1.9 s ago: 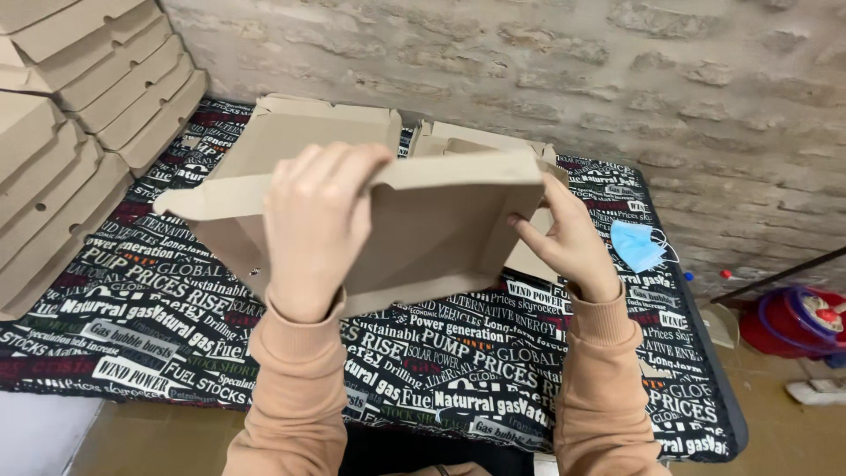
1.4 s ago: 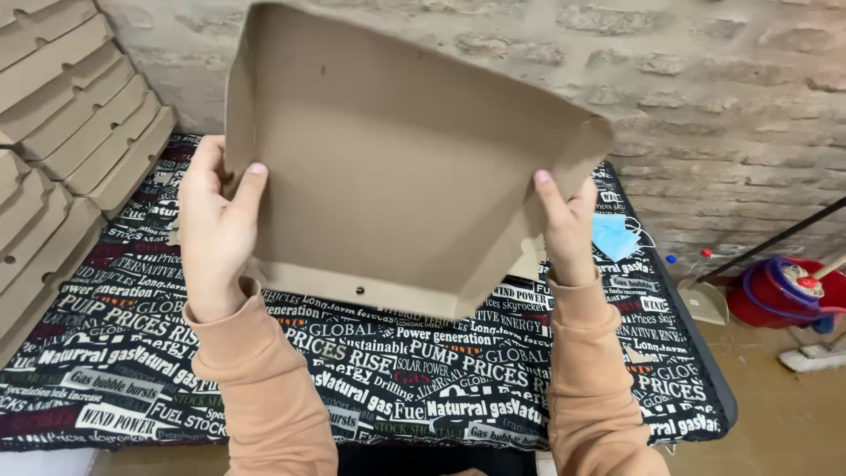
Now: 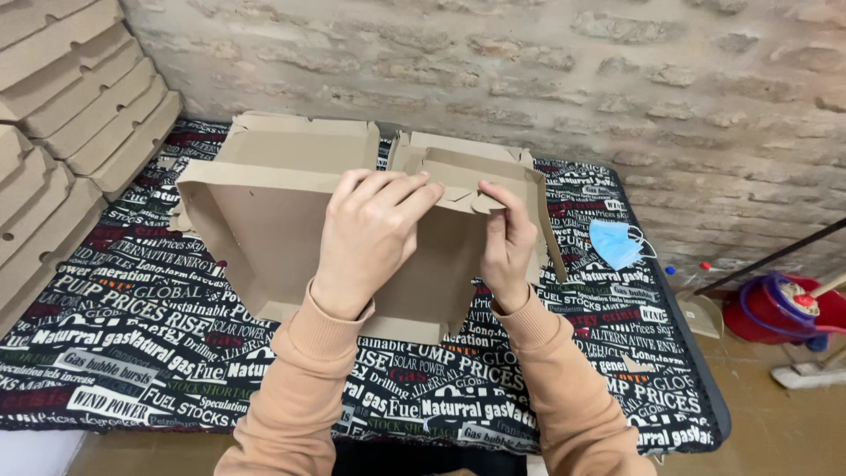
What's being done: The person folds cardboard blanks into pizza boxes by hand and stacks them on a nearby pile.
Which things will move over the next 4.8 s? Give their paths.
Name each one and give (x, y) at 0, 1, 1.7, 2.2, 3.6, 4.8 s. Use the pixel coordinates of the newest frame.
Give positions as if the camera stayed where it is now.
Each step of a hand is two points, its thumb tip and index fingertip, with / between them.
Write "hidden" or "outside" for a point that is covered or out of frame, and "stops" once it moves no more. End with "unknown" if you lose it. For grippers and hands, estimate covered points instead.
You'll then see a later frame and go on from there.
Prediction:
brown cardboard pizza box lid: (330, 251) (348, 201) (319, 245) (305, 253) (346, 243) (408, 161)
left hand: (416, 196)/(440, 188) (197, 157)/(195, 141) (414, 209)/(436, 206) (404, 213)/(432, 208) (212, 189)/(241, 162) (262, 156)/(281, 145)
right hand: (501, 204)/(487, 183) (498, 209)/(493, 194) (475, 215)/(452, 184) (454, 237)/(460, 175) (475, 233)/(464, 172) (581, 195)/(577, 181)

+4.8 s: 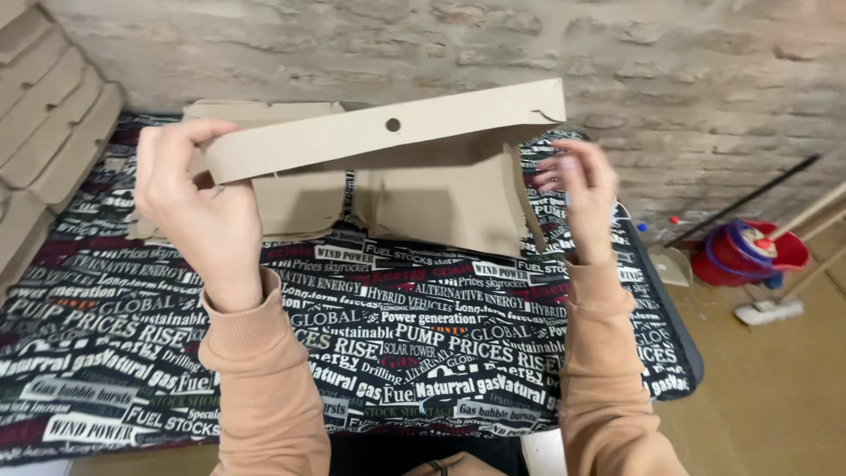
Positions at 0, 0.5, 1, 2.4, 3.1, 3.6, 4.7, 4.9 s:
brown cardboard pizza box lid: (377, 139) (424, 93) (403, 87) (409, 118) (425, 132) (437, 156) (430, 197) (431, 199)
brown cardboard pizza box bottom tray: (449, 196) (449, 180) (437, 170) (418, 210) (435, 209) (438, 202) hidden hidden
left hand: (214, 146)/(234, 132) (305, 129)/(306, 111) (290, 129)/(290, 110) (304, 128)/(310, 112) (323, 127)/(326, 114) (343, 156)/(359, 131) (382, 268)/(373, 224) (386, 277)/(375, 228)
right hand: (557, 159)/(553, 145) (493, 248)/(511, 215) (499, 230)/(496, 229) (509, 261)/(510, 264) (534, 237)/(535, 239) (524, 218)/(525, 215) (499, 259)/(512, 244) (500, 259)/(512, 249)

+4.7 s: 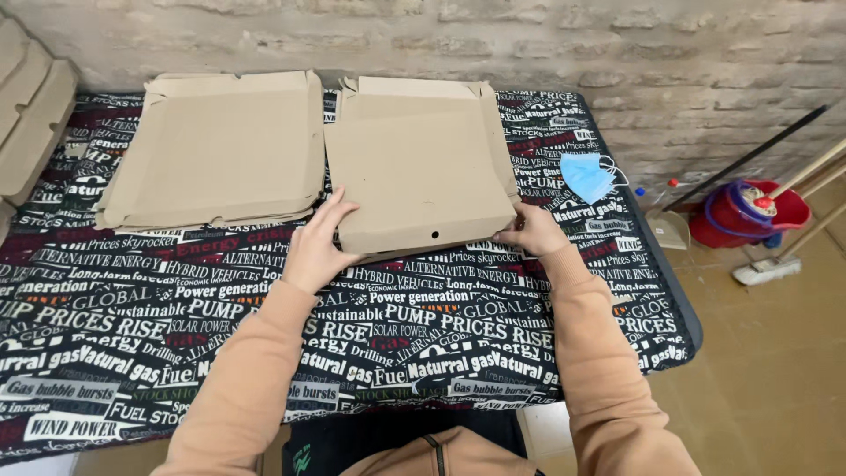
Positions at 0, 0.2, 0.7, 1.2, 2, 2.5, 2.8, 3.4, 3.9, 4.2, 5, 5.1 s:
left hand: (369, 255)/(357, 210) (374, 264)/(359, 214) (373, 271)/(375, 227) (354, 266)/(363, 229) (347, 265)/(364, 232) (346, 254)/(365, 230) (339, 246)/(365, 228) (339, 219)/(324, 199) (341, 218)/(331, 208) (340, 217)/(335, 207) (380, 229)/(376, 227) (378, 226)/(374, 223)
right hand: (491, 239)/(504, 222) (492, 238)/(505, 228) (494, 238)/(512, 208) (491, 248)/(492, 197) (486, 246)/(490, 196) (489, 252)/(490, 197) (487, 251)/(487, 198) (485, 252)/(485, 199) (484, 246)/(485, 200) (476, 248)/(480, 197) (410, 227)/(389, 209) (408, 227)/(388, 212)

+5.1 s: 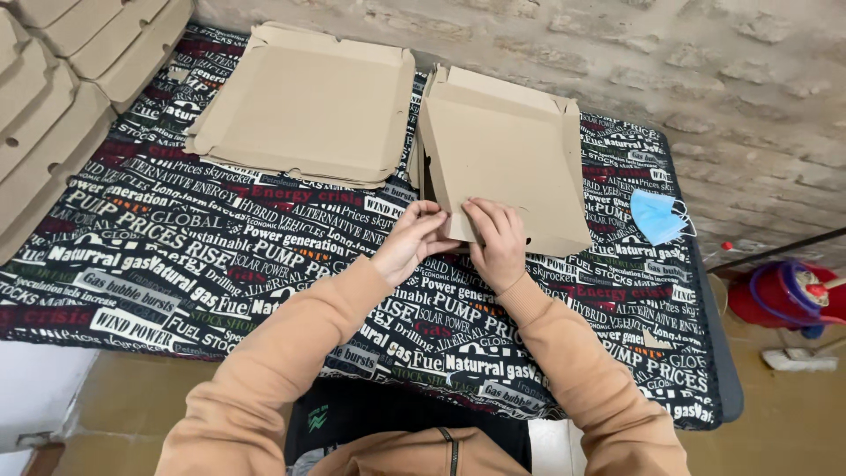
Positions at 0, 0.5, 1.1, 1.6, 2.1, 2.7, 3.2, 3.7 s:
brown cardboard pizza box lid: (502, 175) (502, 176) (503, 176) (503, 177) (494, 179) (484, 188) (482, 184) (485, 124)
left hand: (445, 213)/(440, 209) (441, 211)/(437, 201) (436, 211)/(442, 207) (442, 216)/(445, 220) (441, 220)/(413, 197) (441, 245)/(416, 194) (437, 237)/(419, 190) (416, 204)/(403, 172)
right hand: (476, 221)/(462, 202) (449, 239)/(444, 225) (447, 240)/(445, 228) (455, 231)/(457, 225) (443, 256)/(444, 220) (435, 264)/(437, 220) (526, 205)/(564, 194) (563, 178)/(584, 172)

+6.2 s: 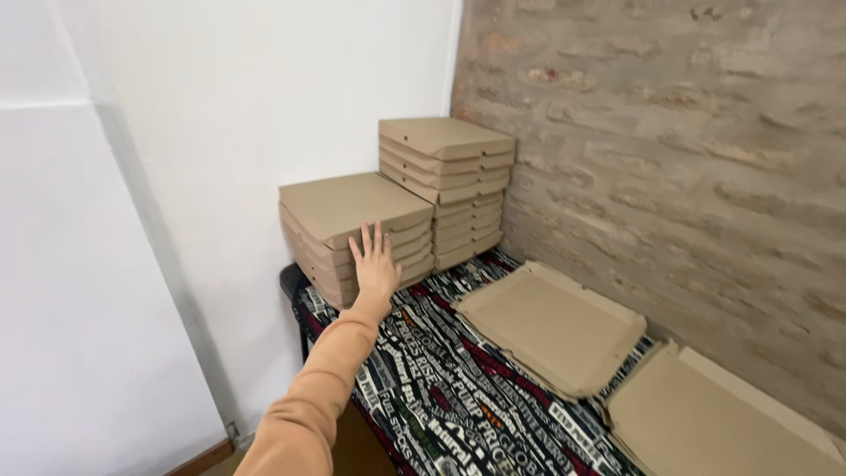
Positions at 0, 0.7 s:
left hand: (400, 266)/(387, 237) (616, 426)/(632, 418)
right hand: (647, 457)/(654, 442) outside

